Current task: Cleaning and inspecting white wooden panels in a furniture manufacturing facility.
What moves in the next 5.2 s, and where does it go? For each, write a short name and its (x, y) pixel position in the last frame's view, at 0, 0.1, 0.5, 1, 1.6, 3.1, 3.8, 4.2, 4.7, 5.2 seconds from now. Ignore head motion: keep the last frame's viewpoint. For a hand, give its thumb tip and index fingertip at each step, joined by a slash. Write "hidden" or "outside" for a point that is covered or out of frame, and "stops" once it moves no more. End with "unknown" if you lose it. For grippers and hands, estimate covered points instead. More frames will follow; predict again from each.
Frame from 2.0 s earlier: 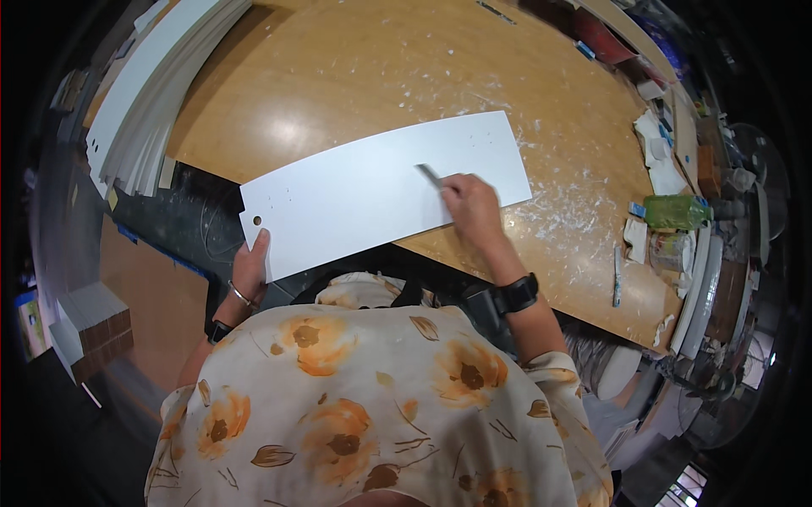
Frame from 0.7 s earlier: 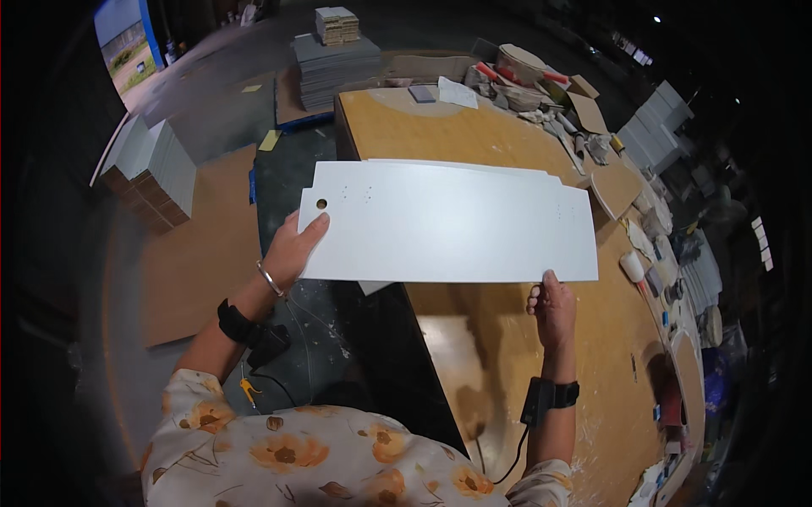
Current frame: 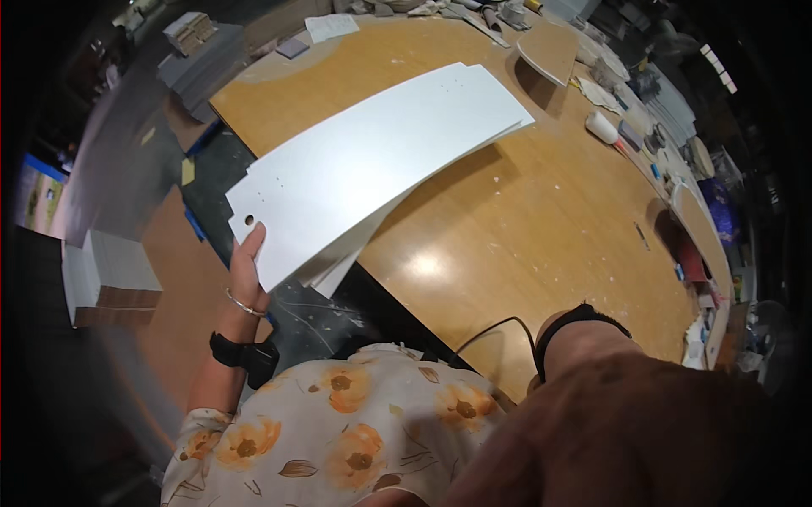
white wooden panel with two holes: (370, 158) (371, 160) (374, 150) (383, 167) (338, 219) hidden hidden hidden hidden hidden
thick stack of white panels: (368, 213) (368, 213) (368, 213) (380, 169) (347, 220) (488, 299) (465, 273) (466, 275) (471, 330) (464, 276)
left hand: (257, 229)/(264, 216) (256, 231)/(263, 218) (224, 226)/(254, 211) (207, 251)/(246, 233) (168, 255)/(206, 242) (289, 303)/(329, 296) (300, 241)/(332, 247) (300, 253)/(331, 253) (266, 203)/(247, 198) (330, 196)/(324, 183)
right hand: (537, 294)/(518, 285) (586, 295)/(570, 278) (661, 238)/(662, 207) (519, 85)/(507, 102) (482, 133)/(469, 150) (603, 245)/(582, 241) (586, 201)/(579, 202) (590, 207)/(585, 204) (581, 271)/(579, 267) (562, 204)/(562, 211)

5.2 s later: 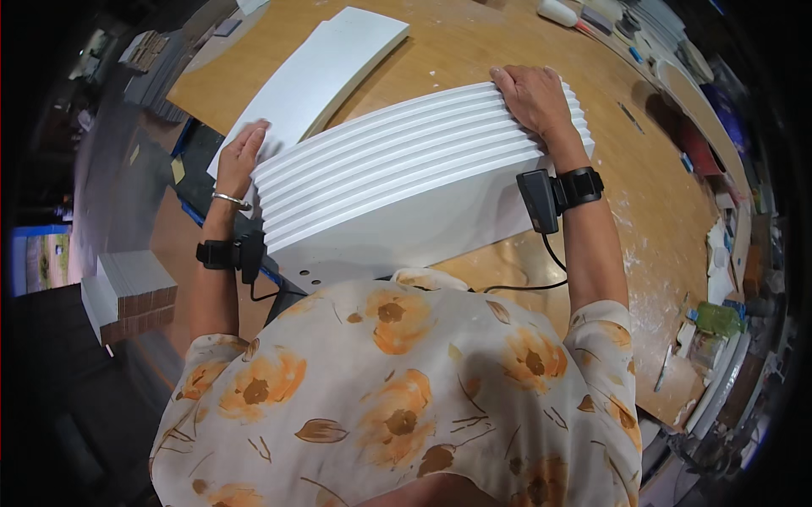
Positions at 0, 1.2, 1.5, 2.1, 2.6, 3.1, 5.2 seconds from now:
thick stack of white panels: (412, 177) (425, 196) (437, 236) (441, 232) (442, 236) (441, 235) (444, 224)
thin bunch of white panels: (308, 82) (308, 82) (308, 82) (306, 106) (303, 103) (311, 110) (372, 87)
left hand: (260, 133)/(258, 125) (262, 182)/(270, 192) (232, 142)/(228, 135) (241, 161)/(233, 171) (231, 157)/(228, 160) (252, 181)/(236, 183) (335, 122)/(336, 129)
right hand: (502, 74)/(511, 86) (500, 106)/(510, 123) (524, 160)/(526, 164) (523, 157)/(527, 161) (528, 157)/(533, 161) (528, 155)/(533, 159) (405, 164)/(401, 156)

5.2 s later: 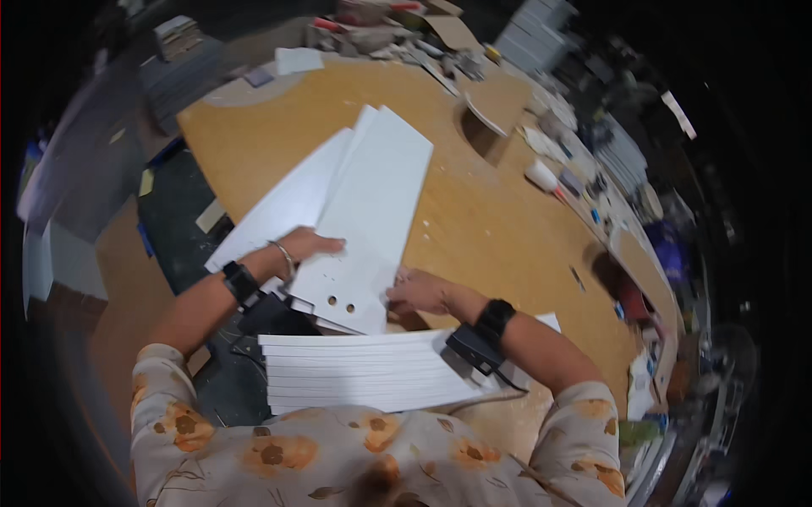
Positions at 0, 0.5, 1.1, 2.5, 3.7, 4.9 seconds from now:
thick stack of white panels: (400, 370) (400, 370) (411, 358) (407, 351) (400, 353) (300, 417)
thin bunch of white panels: (368, 215) (454, 270) (435, 322) hidden hidden hidden
left hand: (334, 244)/(329, 247) (360, 288)/(355, 267) (235, 280)/(268, 311) (270, 379)/(259, 332) (218, 360)/(237, 336) (228, 493)/(218, 475)
right hand: (383, 299)/(379, 289) (571, 319)/(588, 302) (580, 330)/(550, 302) (540, 339)/(536, 337) (546, 321)/(527, 307) (417, 362)/(405, 351)

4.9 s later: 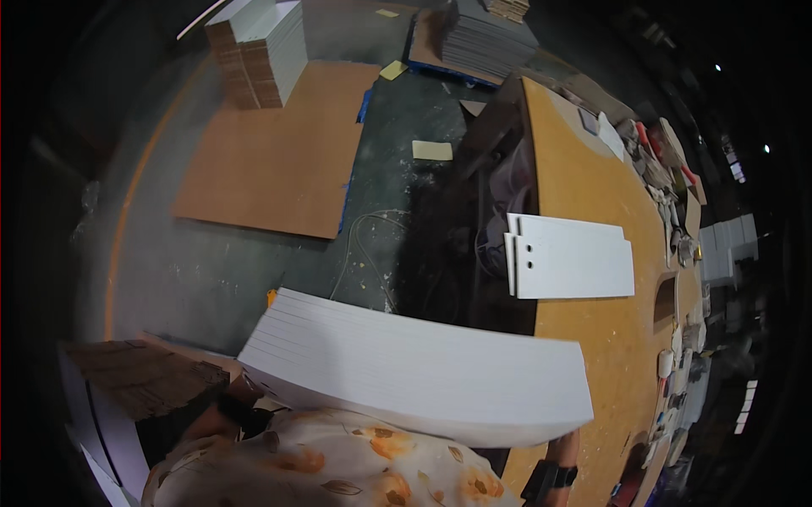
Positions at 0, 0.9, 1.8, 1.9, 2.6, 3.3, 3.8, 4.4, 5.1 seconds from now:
thick stack of white panels: (419, 370) (286, 225) (308, 99) (307, 94) (291, 25) (286, 31) stops
left hand: (274, 356)/(285, 335) (190, 300)/(199, 286) (211, 143)/(222, 141) (207, 148)/(218, 145) (241, 73)/(241, 77) (245, 81)/(253, 79) (248, 77)/(258, 76) (246, 74)/(257, 73) (240, 76)/(253, 75)
right hand: (568, 415)/(559, 402) (382, 154)/(369, 160) (393, 67)/(382, 75) (389, 60)/(379, 69) outside outside/(299, 7) (318, 1)/(308, 7) outside/(306, 5) outside/(302, 3)

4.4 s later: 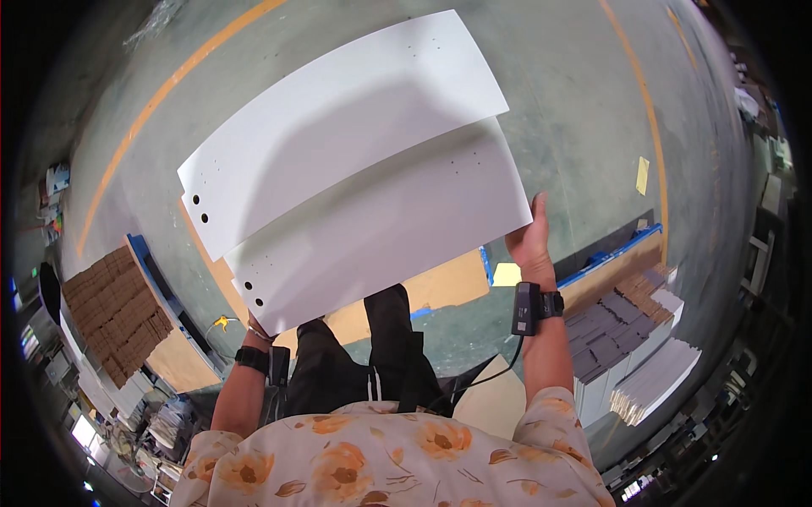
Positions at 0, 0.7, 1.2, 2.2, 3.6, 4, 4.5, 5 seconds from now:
thick stack of white panels: (381, 228) (386, 225) (384, 222) (380, 216) (391, 215) stops
left hand: (249, 289)/(273, 279) (242, 282)/(267, 274) (240, 281)/(265, 274) (240, 274)/(263, 270) (218, 256)/(251, 247) (218, 255)/(251, 244) (221, 253)/(250, 241) (223, 251)/(257, 243)
right hand: (545, 191)/(511, 184) (535, 182)/(504, 184) (532, 179)/(498, 184) (516, 164)/(482, 168) (518, 152)/(497, 150) (517, 151)/(492, 161) (496, 129)/(494, 100) (494, 131)/(487, 104)

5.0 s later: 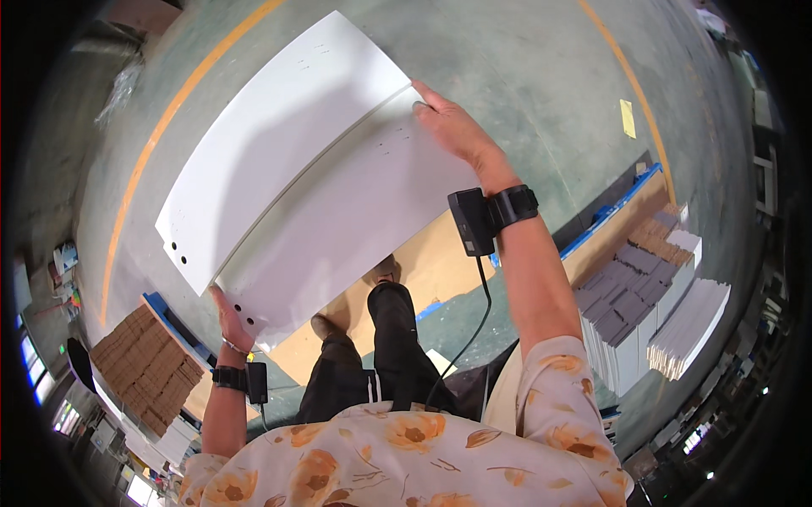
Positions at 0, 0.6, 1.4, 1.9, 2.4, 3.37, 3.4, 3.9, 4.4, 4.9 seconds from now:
left hand: (213, 284)/(244, 271) (265, 341)/(257, 326) (338, 451)/(342, 443) (313, 462)/(317, 456) (294, 473)/(299, 468) (285, 504)/(285, 505) (285, 505)/(285, 506) outside outside outside
right hand: (419, 107)/(411, 84) (351, 358)/(355, 355) (273, 421)/(278, 414) (232, 422)/(235, 418) (222, 411)/(226, 407) (261, 496)/(264, 494) (262, 499)/(265, 497) outside outside outside

